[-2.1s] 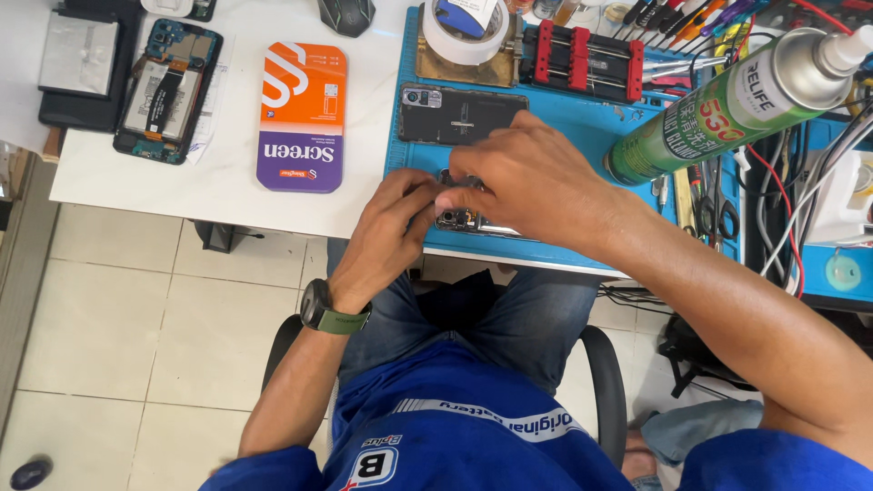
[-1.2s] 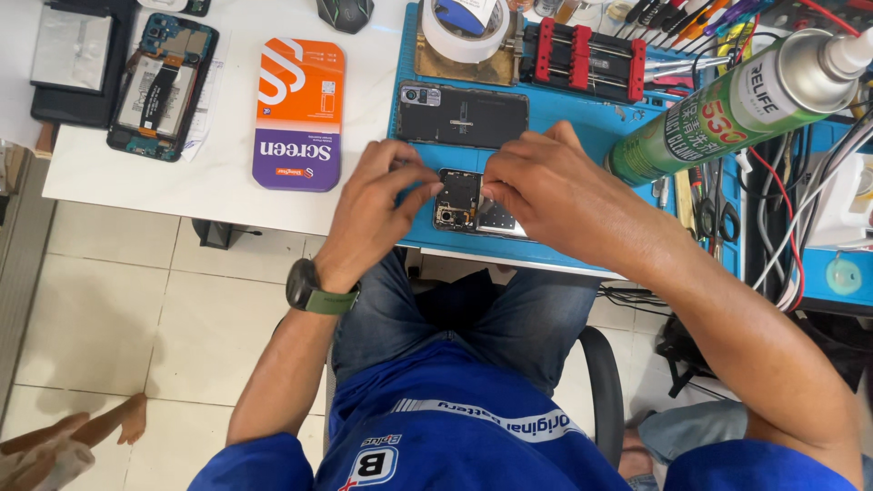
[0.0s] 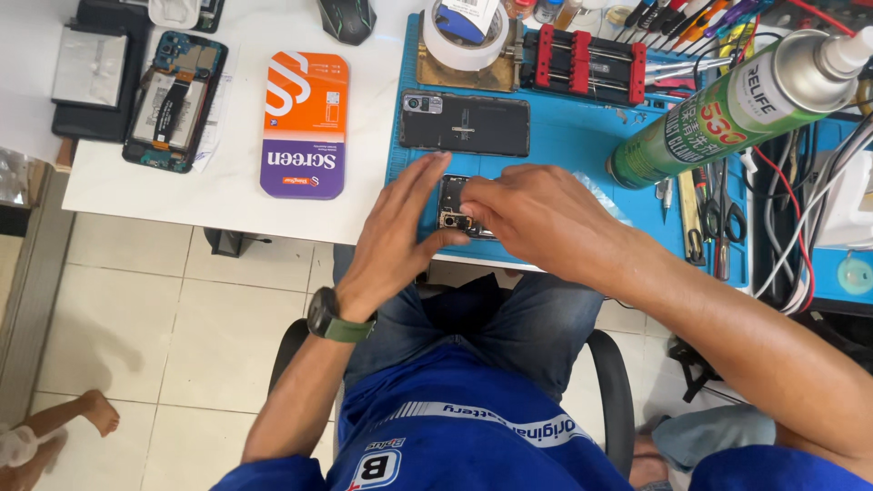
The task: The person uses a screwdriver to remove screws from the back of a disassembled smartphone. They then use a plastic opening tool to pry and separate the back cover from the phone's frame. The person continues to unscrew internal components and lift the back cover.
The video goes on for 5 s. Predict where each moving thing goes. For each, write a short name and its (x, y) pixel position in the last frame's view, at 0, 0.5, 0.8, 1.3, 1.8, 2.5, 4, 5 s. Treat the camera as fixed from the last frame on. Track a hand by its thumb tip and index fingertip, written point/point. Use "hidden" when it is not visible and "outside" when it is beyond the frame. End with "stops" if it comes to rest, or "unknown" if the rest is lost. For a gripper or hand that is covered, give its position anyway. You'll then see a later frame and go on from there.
silver precision screwdriver with red cap: (489, 213) (491, 207) (496, 220) (503, 240) (496, 241) (484, 216) (462, 216) (548, 194)
left hand: (467, 239)/(449, 155) (467, 236)/(450, 157) (457, 237)/(447, 162) (457, 236)/(446, 164) (460, 236)/(447, 164) (457, 237)/(446, 165) (445, 220)/(459, 210) (441, 214)/(486, 219)
right hand: (476, 206)/(476, 209) (492, 196)/(492, 212) (490, 209)/(495, 225) (495, 248)/(500, 252) (497, 250)/(504, 254) (486, 207)/(487, 192) (460, 224)/(472, 197) (551, 193)/(543, 198)

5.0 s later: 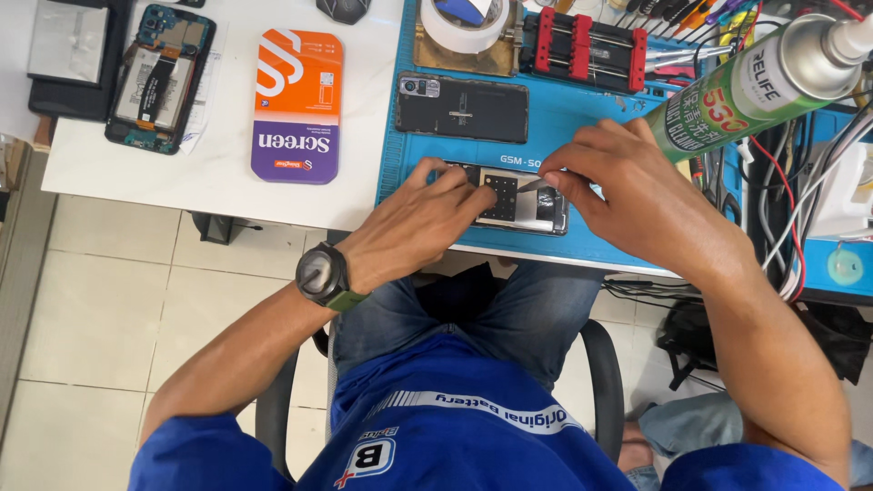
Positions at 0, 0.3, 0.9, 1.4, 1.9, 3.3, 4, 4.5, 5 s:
silver precision screwdriver with red cap: (548, 180) (569, 180) (599, 171) (586, 165) (584, 167) (605, 170) (596, 169) stops
left hand: (438, 201)/(484, 206) (476, 205)/(488, 215) (475, 205)/(479, 218) (521, 188)/(543, 177) (554, 178)/(583, 140) (446, 110)/(482, 88) (545, 175)/(571, 141) (554, 192)/(585, 152) (564, 184)/(590, 156)
right hand: (551, 179)/(543, 184) (581, 176)/(572, 175) (612, 164)/(603, 163) (599, 166)/(586, 128) (584, 151)/(597, 134) (617, 161)/(608, 158) (602, 144)/(602, 154) (599, 155)/(604, 159) (601, 165)/(604, 153)

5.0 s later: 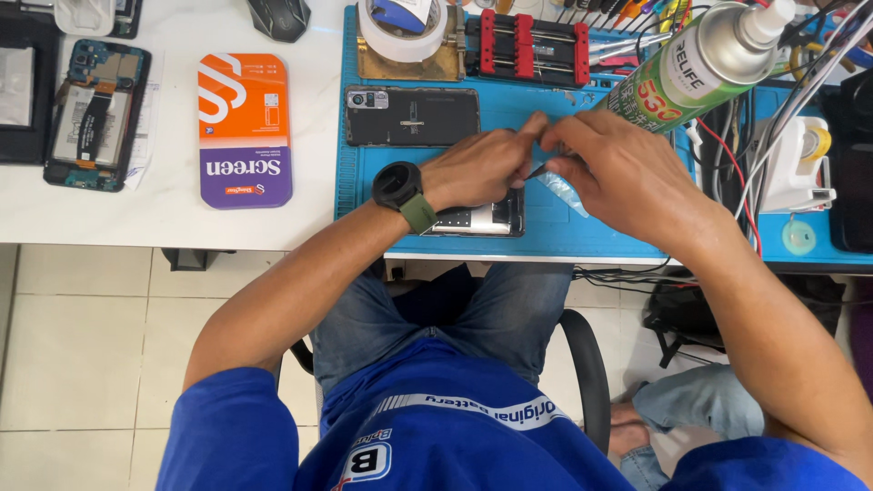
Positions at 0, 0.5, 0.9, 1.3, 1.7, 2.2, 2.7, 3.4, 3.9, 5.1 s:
silver precision screwdriver with red cap: (544, 169) (560, 187) (560, 189) (559, 187) (561, 188) (546, 194) (544, 193) (532, 179) (553, 176) (569, 201)
left hand: (519, 184)/(541, 155) (500, 173)/(550, 150) (389, 119)/(421, 91) (378, 117)/(408, 91) (497, 194)/(523, 169) (494, 197)/(533, 173) (506, 199)/(525, 166) (557, 199)/(557, 93) (520, 201)/(552, 114) (367, 131)/(420, 81)
right hand: (550, 164)/(552, 151) (576, 179)/(568, 179) (572, 179)/(568, 182) (575, 175)/(568, 177) (580, 177)/(571, 176) (566, 192)/(557, 193) (552, 178)/(547, 159) (534, 168)/(553, 125) (558, 185)/(546, 158) (582, 195)/(577, 198)

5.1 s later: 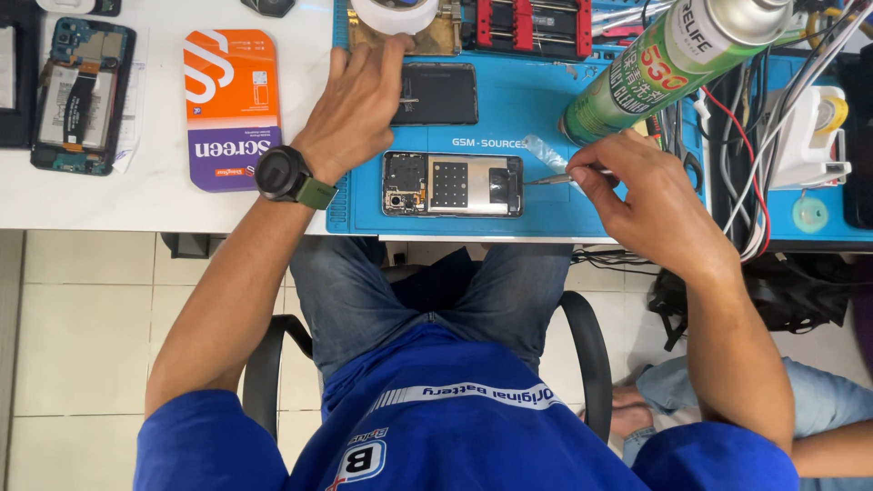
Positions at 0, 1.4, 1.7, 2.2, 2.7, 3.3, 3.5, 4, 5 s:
silver precision screwdriver with red cap: (566, 179) (536, 156) (538, 146) (544, 154) (566, 195) (565, 203) (561, 203) (530, 204) (544, 202)
left hand: (357, 110)/(410, 55) (530, 172)/(539, 65) (547, 166)/(542, 69) (503, 171)/(550, 98) (481, 166)/(560, 124) (358, 86)/(390, 25) (371, 92)/(396, 43) (526, 222)/(514, 121) (484, 215)/(550, 145)
right hand: (580, 172)/(575, 175) (537, 155)/(544, 151) (518, 146)/(543, 131) (543, 163)/(533, 135) (579, 191)/(568, 192) (577, 195)/(572, 196) (575, 194)/(566, 192) (534, 192)/(536, 176) (564, 199)/(558, 203)

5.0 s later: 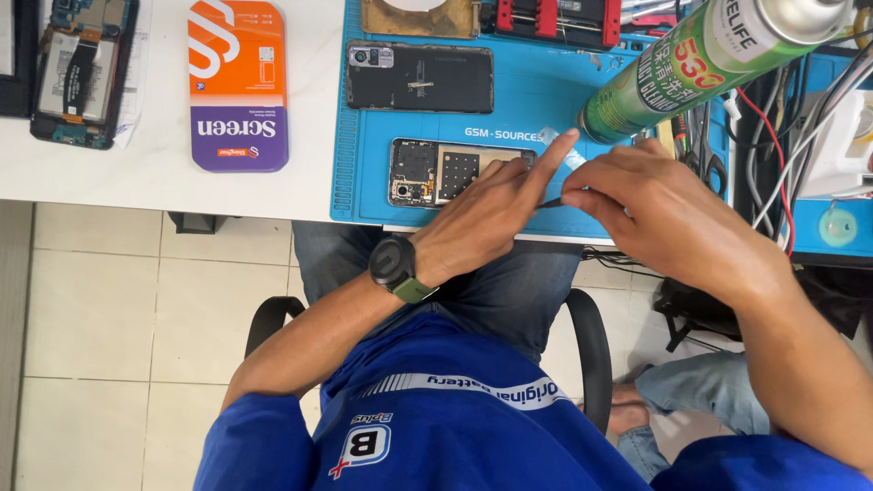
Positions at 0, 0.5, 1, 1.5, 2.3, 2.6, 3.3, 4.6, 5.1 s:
silver precision screwdriver with red cap: (558, 202) (614, 188) (566, 198) (554, 206) (547, 196) (544, 203) (551, 205) (626, 160) (553, 159)
left hand: (494, 210)/(569, 141) (527, 195)/(555, 189) (364, 75)/(409, 16) (362, 74)/(413, 3) (545, 195)/(548, 101) (544, 208)/(548, 116) (482, 210)/(555, 144) (522, 189)/(536, 186) (349, 76)/(393, 36)
right hand: (579, 199)/(572, 203) (633, 185)/(621, 181) (577, 195)/(567, 193) (565, 206)/(554, 205) (529, 198)/(540, 145) (549, 183)/(539, 161) (561, 199)/(560, 191) (655, 144)/(641, 140) (574, 155)/(566, 146)

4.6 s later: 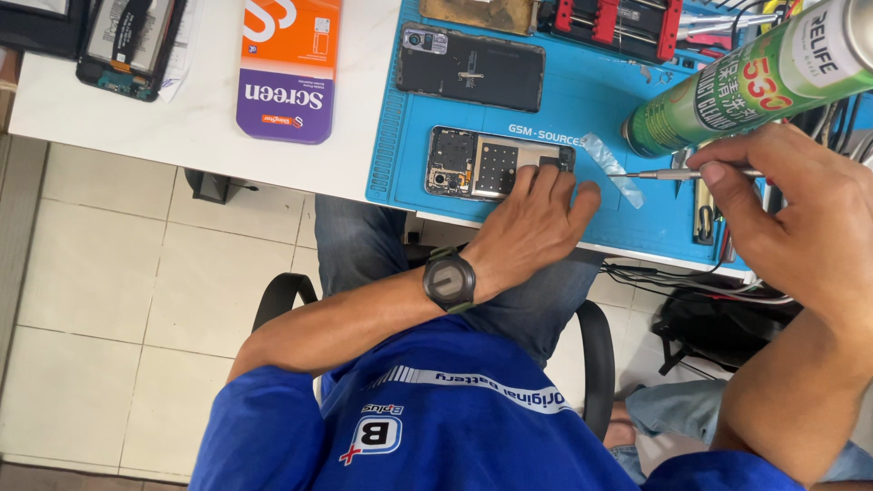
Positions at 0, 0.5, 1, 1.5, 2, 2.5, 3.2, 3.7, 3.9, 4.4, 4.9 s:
silver precision screwdriver with red cap: (682, 175) (610, 165) (500, 183) (495, 182) (484, 197) (478, 207) (601, 175) (599, 178) (556, 185) (502, 196) (458, 175)
left hand: (567, 192)/(583, 191) (407, 58)/(461, 22) (448, 74)/(474, 47) (431, 180)/(468, 165) (421, 194)/(473, 165) (428, 184)/(485, 163) (467, 170)/(475, 183) (423, 64)/(489, 28) (446, 63)/(475, 44) (437, 197)/(411, 141) (434, 195)/(406, 147)
right hand: (716, 162)/(701, 157) (634, 163)/(625, 153) (511, 175)/(502, 175) (507, 174)/(503, 175) (472, 208)/(482, 179) (470, 216)/(494, 189) (620, 176)/(610, 175) (613, 175)/(613, 177) (573, 185)/(566, 182) (513, 189)/(504, 195) (464, 180)/(473, 180)

